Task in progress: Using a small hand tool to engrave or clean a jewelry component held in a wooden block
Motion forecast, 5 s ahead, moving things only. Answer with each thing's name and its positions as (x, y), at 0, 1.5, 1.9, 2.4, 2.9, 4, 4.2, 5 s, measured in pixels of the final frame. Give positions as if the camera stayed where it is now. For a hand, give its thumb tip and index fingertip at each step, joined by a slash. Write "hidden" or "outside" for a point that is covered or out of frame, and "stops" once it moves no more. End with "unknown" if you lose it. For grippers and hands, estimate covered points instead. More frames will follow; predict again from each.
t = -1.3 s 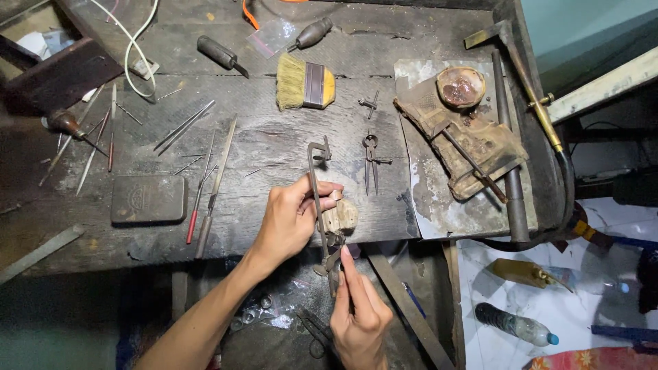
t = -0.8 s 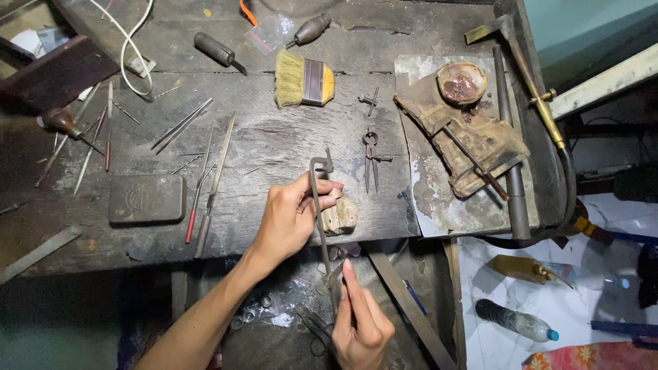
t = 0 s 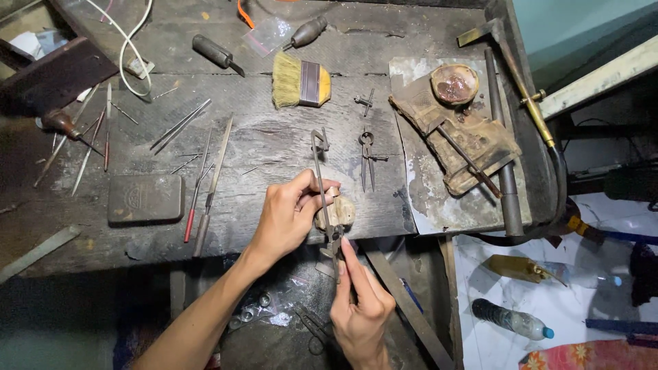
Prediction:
jeweler's saw with wooden handle: (329, 224) (333, 232) (329, 225) (327, 235) (360, 244) (394, 242) (395, 242) (385, 244)
left hand: (327, 196)/(334, 193) (327, 198)/(321, 200) (327, 195)/(335, 190) (331, 195)/(335, 188) (332, 197)/(331, 195) (333, 201)/(333, 175) (335, 204)/(333, 184) (331, 200)/(332, 184)
right hand: (342, 266)/(344, 241) (348, 280)/(349, 256) (342, 269)/(344, 244) (343, 276)/(344, 252) (359, 293)/(367, 278) (381, 282)/(375, 282) (380, 281)/(372, 285) (374, 286)/(364, 290)

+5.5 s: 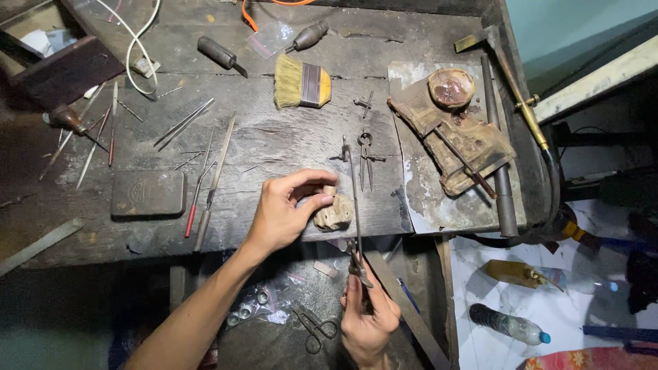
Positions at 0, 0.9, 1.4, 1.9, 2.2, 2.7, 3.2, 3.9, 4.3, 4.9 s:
jeweler's saw with wooden handle: (357, 234) (330, 228) (330, 225) (326, 225) (325, 226) (324, 230) (324, 231) (331, 228) (326, 222) (326, 234)
left hand: (333, 198)/(336, 179) (323, 196)/(317, 197) (323, 195)/(324, 194) (318, 193)/(332, 186) (313, 193)/(332, 186) (311, 193)/(333, 184) (312, 193)/(334, 185) (323, 195)/(329, 193) (317, 194)/(334, 186) (325, 194)/(334, 183)
right hand: (352, 280)/(361, 260) (342, 269)/(343, 249) (343, 269)/(342, 248) (340, 266)/(340, 245) (340, 268)/(342, 246) (340, 271)/(341, 249) (342, 274)/(343, 251) (346, 273)/(348, 251) (340, 263)/(342, 240) (342, 278)/(342, 254)

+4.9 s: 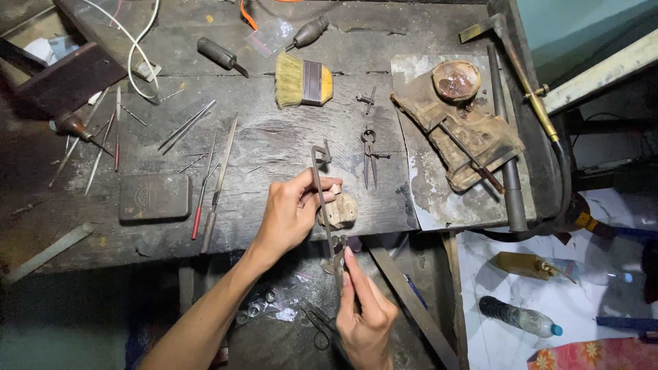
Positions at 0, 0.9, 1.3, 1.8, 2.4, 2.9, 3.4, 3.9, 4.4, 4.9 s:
jeweler's saw with wooden handle: (330, 233) (335, 224) (333, 233) (350, 225) (347, 220) (350, 239) (352, 223) (344, 228) (377, 236) (372, 234)
left hand: (328, 193)/(337, 183) (327, 196)/(325, 199) (329, 195)/(333, 193) (333, 196)/(336, 190) (333, 194)/(326, 198) (333, 194)/(328, 195) (332, 196)/(329, 196) (332, 195)/(330, 193) (335, 198)/(330, 178) (344, 202)/(335, 192)
right hand: (347, 277)/(347, 254) (346, 265)/(347, 242) (348, 275)/(347, 253) (346, 272)/(349, 255) (346, 263)/(346, 244) (345, 284)/(342, 289) (349, 265)/(343, 251) (345, 273)/(350, 254) (369, 286)/(364, 289) (366, 281)/(368, 263)

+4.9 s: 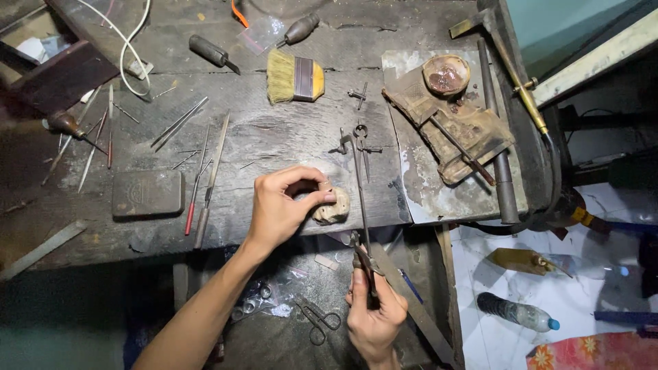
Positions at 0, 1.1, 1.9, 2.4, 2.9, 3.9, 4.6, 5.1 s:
jeweler's saw with wooden handle: (364, 226) (337, 215) (333, 217) (333, 220) (351, 227) (335, 214) (327, 214) (321, 217)
left hand: (335, 195)/(326, 185) (327, 192)/(326, 180) (324, 191)/(319, 189) (324, 190)/(320, 187) (329, 190)/(329, 179) (325, 189)/(321, 185) (319, 189)/(313, 189) (321, 187)/(320, 183)
right hand: (359, 273)/(360, 255) (343, 262)/(346, 240) (337, 259)/(341, 239) (342, 267)/(341, 240) (349, 275)/(353, 259) (340, 259)/(342, 238) (340, 258)/(340, 236) (337, 256)/(335, 235)

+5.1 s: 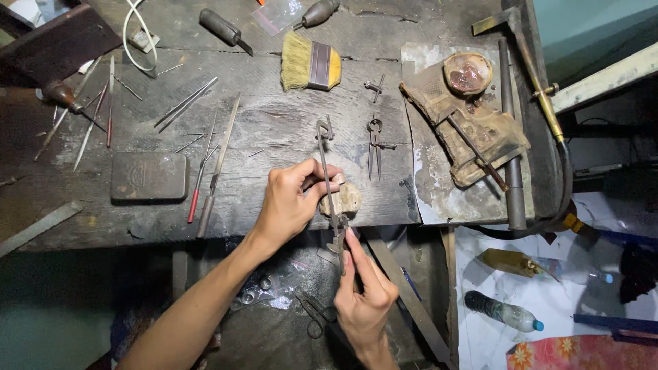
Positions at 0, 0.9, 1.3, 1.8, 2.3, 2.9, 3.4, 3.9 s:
jeweler's saw with wooden handle: (334, 214) (336, 213) (335, 216) (343, 228) (382, 224) (404, 202) (396, 200) (401, 203)
small silver ring: (338, 179) (338, 178) (338, 179) (338, 180) (337, 179) (335, 180) (335, 180) (344, 200)
left hand: (334, 182)/(334, 179) (332, 181)/(334, 180) (333, 182)/(335, 176) (328, 183)/(333, 183) (339, 188)/(335, 168) (342, 188)/(339, 174) (341, 189)/(338, 173) (346, 202)/(343, 192)
right hand: (349, 255)/(349, 233) (350, 256)/(351, 231) (352, 257)/(352, 233) (358, 273)/(356, 250) (391, 303)/(400, 250) (429, 234)/(441, 219) (420, 230)/(432, 212) (368, 253)/(354, 208)

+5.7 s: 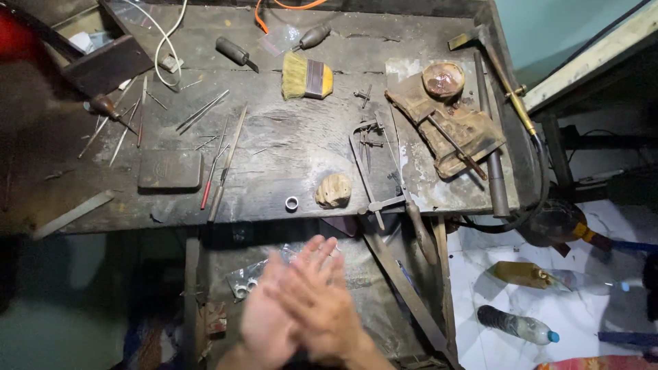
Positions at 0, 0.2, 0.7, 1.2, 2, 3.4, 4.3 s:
jeweler's saw with wooden handle: (389, 191) (389, 191) (389, 191) (389, 191) (433, 166) stops
small silver ring: (292, 203) (292, 203) (303, 215) (296, 206) stops
metal spring dividers: (365, 144) (365, 144) (365, 144) (365, 144) (365, 144) (349, 228) (357, 227)
left hand: (277, 251)/(328, 250) (300, 258)/(289, 219) (305, 224)/(296, 192) (312, 228)/(307, 214) (329, 267)/(334, 244) (333, 249)/(356, 251) (346, 247)/(348, 264)
right hand: (294, 329)/(276, 284) (357, 272)/(362, 248) (364, 270)/(362, 258) (419, 233)/(435, 218) (449, 191)/(460, 176) (359, 230)/(360, 225) (358, 233)/(363, 218)

